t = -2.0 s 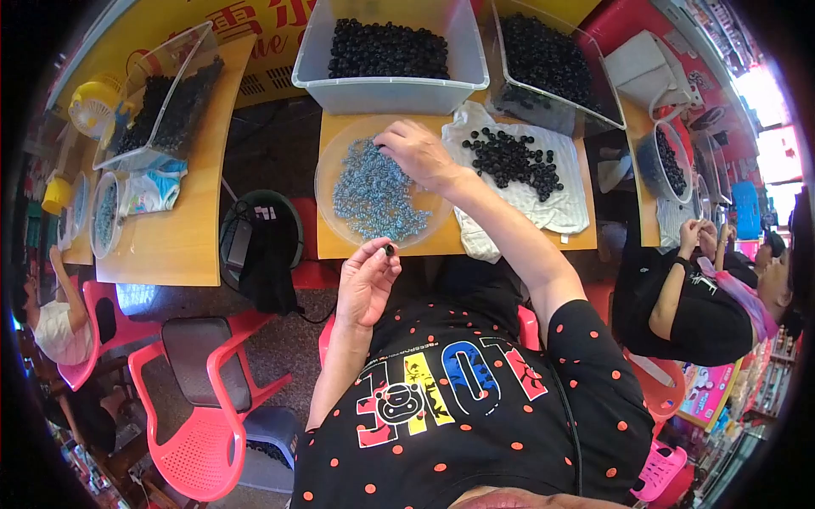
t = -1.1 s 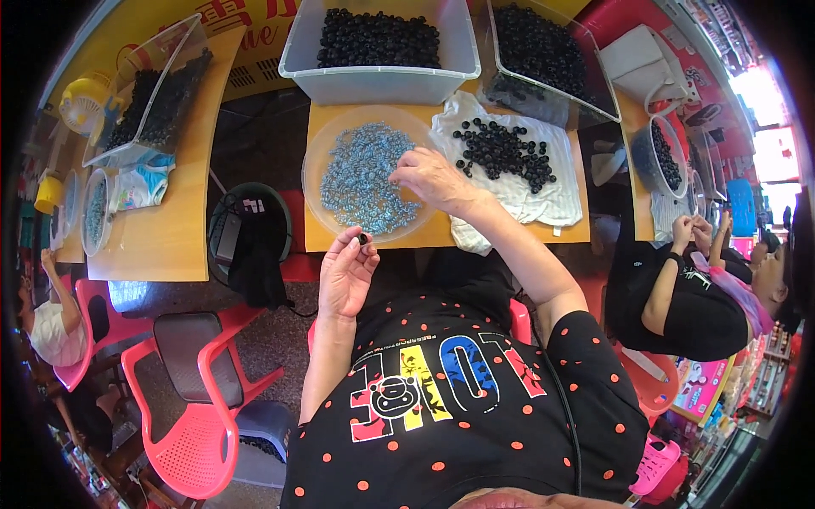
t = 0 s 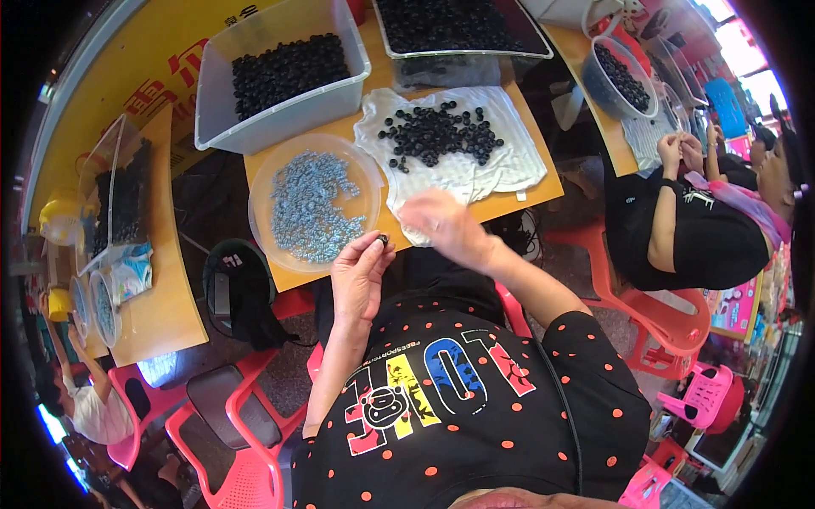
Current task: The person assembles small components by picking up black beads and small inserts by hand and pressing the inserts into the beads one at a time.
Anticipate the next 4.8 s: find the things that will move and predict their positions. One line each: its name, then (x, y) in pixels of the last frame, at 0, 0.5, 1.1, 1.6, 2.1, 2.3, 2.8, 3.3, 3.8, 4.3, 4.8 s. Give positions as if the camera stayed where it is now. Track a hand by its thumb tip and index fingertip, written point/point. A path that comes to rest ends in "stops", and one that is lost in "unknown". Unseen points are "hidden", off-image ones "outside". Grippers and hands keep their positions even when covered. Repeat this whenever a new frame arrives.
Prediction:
black bead: (383, 238) (400, 241) (398, 211) (399, 217) (412, 241) (410, 234) hidden hidden hidden hidden hidden
black bead: hidden hidden hidden hidden hidden hidden hidden (387, 233) (354, 267) (352, 264) (334, 257)
left hand: (376, 245)/(375, 233) (392, 247)/(393, 234) (389, 217)/(390, 205) (388, 222)/(390, 209) (403, 239)/(397, 213) (403, 234)/(400, 212) (291, 83)/(283, 64) (376, 235)/(378, 228) (347, 270)/(346, 262) (344, 267)/(343, 258) (327, 261)/(328, 248)
right hand: (409, 228)/(402, 211) (407, 175)/(405, 166) (416, 212)/(408, 203) (411, 225)/(405, 215) (416, 250)/(403, 237) (415, 244)/(402, 231) (401, 169)/(397, 158) (395, 239)/(383, 227) (356, 189)/(355, 183) (352, 205)/(349, 202) (352, 206)/(348, 202)

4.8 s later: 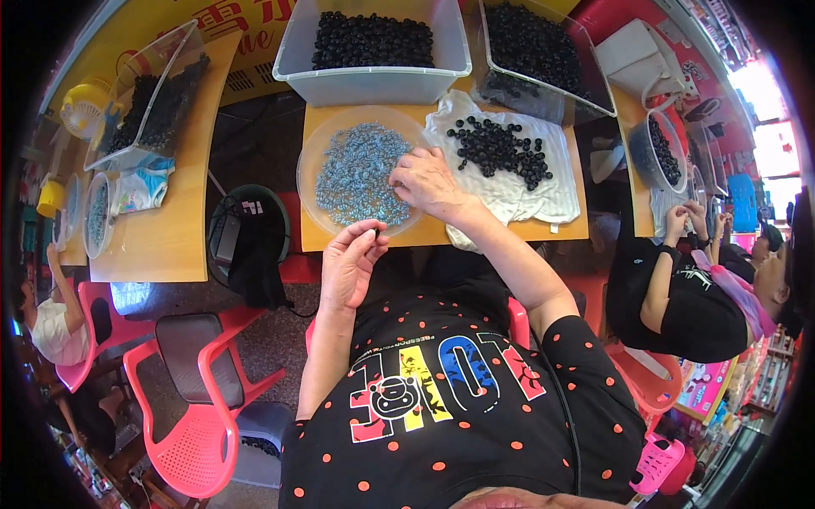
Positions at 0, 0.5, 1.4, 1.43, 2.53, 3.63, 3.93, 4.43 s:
small blue and metal insert: hidden (402, 192) (486, 198) (486, 198) hidden (500, 205) (486, 229) (484, 230)
left hand: (368, 234)/(373, 222) (367, 214)/(370, 202) (468, 202)/(468, 192) (468, 204)/(467, 194) (463, 203)/(468, 198) (474, 190)/(477, 180) (483, 234)/(488, 221) (481, 236)/(487, 226)
right hand: (401, 190)/(398, 185) (411, 194)/(407, 192) (489, 204)/(488, 198) (490, 204)/(489, 197) (497, 206)/(499, 200) (504, 213)/(504, 206) (493, 233)/(485, 230) (492, 234)/(485, 229)

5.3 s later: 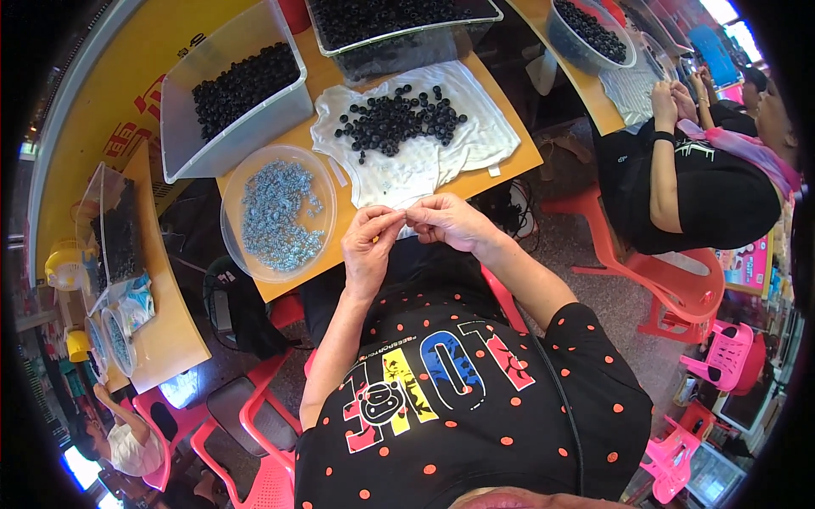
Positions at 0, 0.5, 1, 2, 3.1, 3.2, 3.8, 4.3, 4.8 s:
black bead: hidden hidden hidden hidden (362, 224) (361, 224) (366, 229) (379, 228) (379, 223)
small blue and metal insert: (405, 213) (403, 207) (403, 203) hidden (370, 224) (368, 224) hidden hidden hidden
left hand: (401, 224)/(402, 212) (399, 219)/(402, 207) (400, 212)/(401, 202) (405, 188)/(404, 179) (352, 230)/(354, 215) (352, 232)/(354, 216) (365, 234)/(364, 218) (369, 236)/(372, 222) (368, 230)/(370, 216)
right hand: (412, 208)/(408, 220) (412, 204)/(408, 213) (409, 208)/(405, 205) (436, 174)/(437, 166) (383, 224)/(376, 215) (383, 223)/(377, 215) (378, 242)/(370, 229) (406, 152)/(404, 146) (413, 152)/(410, 145)

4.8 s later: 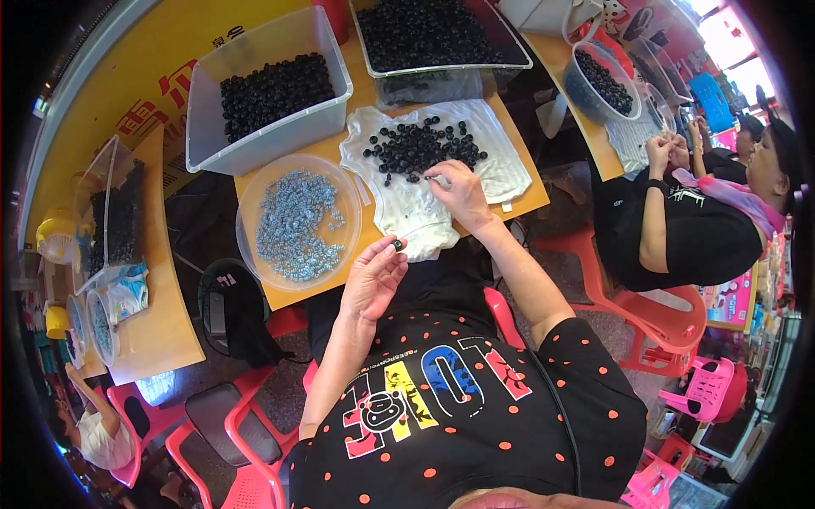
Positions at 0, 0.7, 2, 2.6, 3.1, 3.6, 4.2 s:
black bead: hidden hidden hidden hidden hidden (409, 178) (393, 219)
left hand: (387, 249)/(390, 236) (384, 233)/(387, 221) (288, 106)/(283, 94) (388, 224)/(389, 215) (405, 222)/(409, 215) (397, 217)/(401, 209) (387, 225)/(393, 208)
right hand: (434, 180)/(431, 174) (409, 235)/(405, 224) (406, 174)/(411, 168) (417, 171)/(411, 165) (419, 174)/(413, 169) (417, 183)/(413, 174) (439, 198)/(436, 188)

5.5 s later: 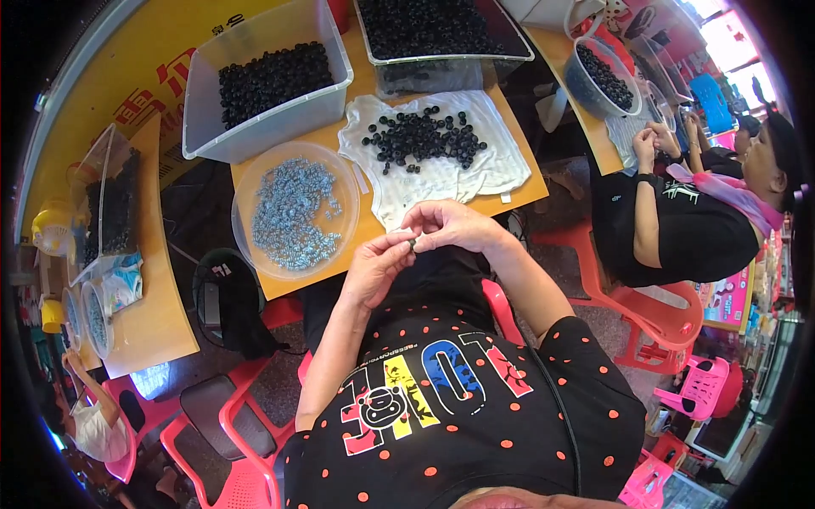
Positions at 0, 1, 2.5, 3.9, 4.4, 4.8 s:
black bead: (411, 243) (392, 205) (355, 170) (396, 202) hidden hidden
black bead: hidden hidden hidden hidden (423, 192) (406, 220)
left hand: (403, 244)/(411, 236) (382, 208)/(385, 199) (342, 170)/(352, 161) (380, 200)/(387, 192) (316, 112)/(313, 98) (393, 219)/(396, 211)
right hand: (416, 240)/(404, 224) (413, 206)/(411, 195) (401, 161)/(401, 148) (406, 209)/(401, 190) (428, 205)/(425, 182) (418, 225)/(414, 214)

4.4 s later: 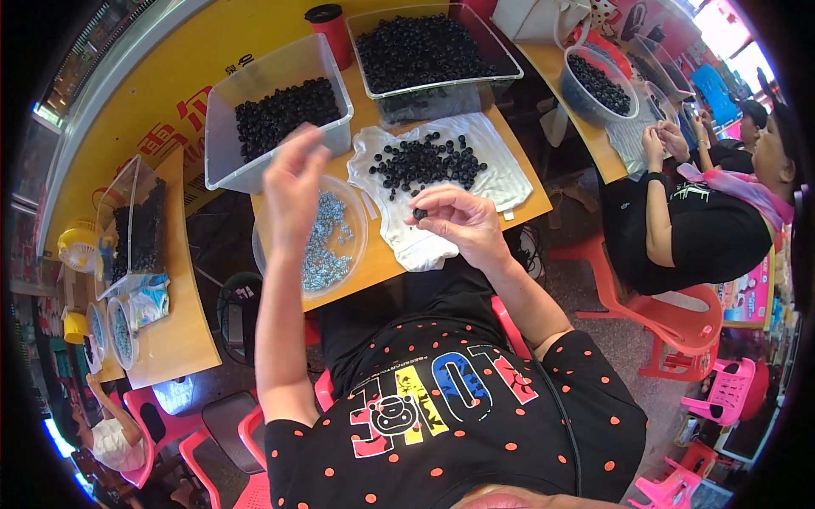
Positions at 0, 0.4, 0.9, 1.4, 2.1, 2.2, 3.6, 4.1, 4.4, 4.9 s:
black bead: (419, 214) (409, 241) hidden hidden (395, 254) (401, 256) (399, 245) (404, 256) stops
left hand: (321, 147)/(318, 134) (397, 241)/(401, 233) (414, 264)/(414, 259) (413, 257)/(413, 252) (405, 263)/(404, 256) (406, 264)/(405, 257) (392, 248)/(397, 240) (396, 257)/(400, 248) stops
right hand: (424, 225)/(420, 205) (420, 245)/(414, 235) (433, 261)/(429, 255) (427, 254)/(423, 248) (454, 257)/(452, 253) (456, 251)/(455, 248) (413, 246)/(412, 240) (414, 256)/(418, 251) (414, 254)/(415, 248) (412, 255)/(410, 252)

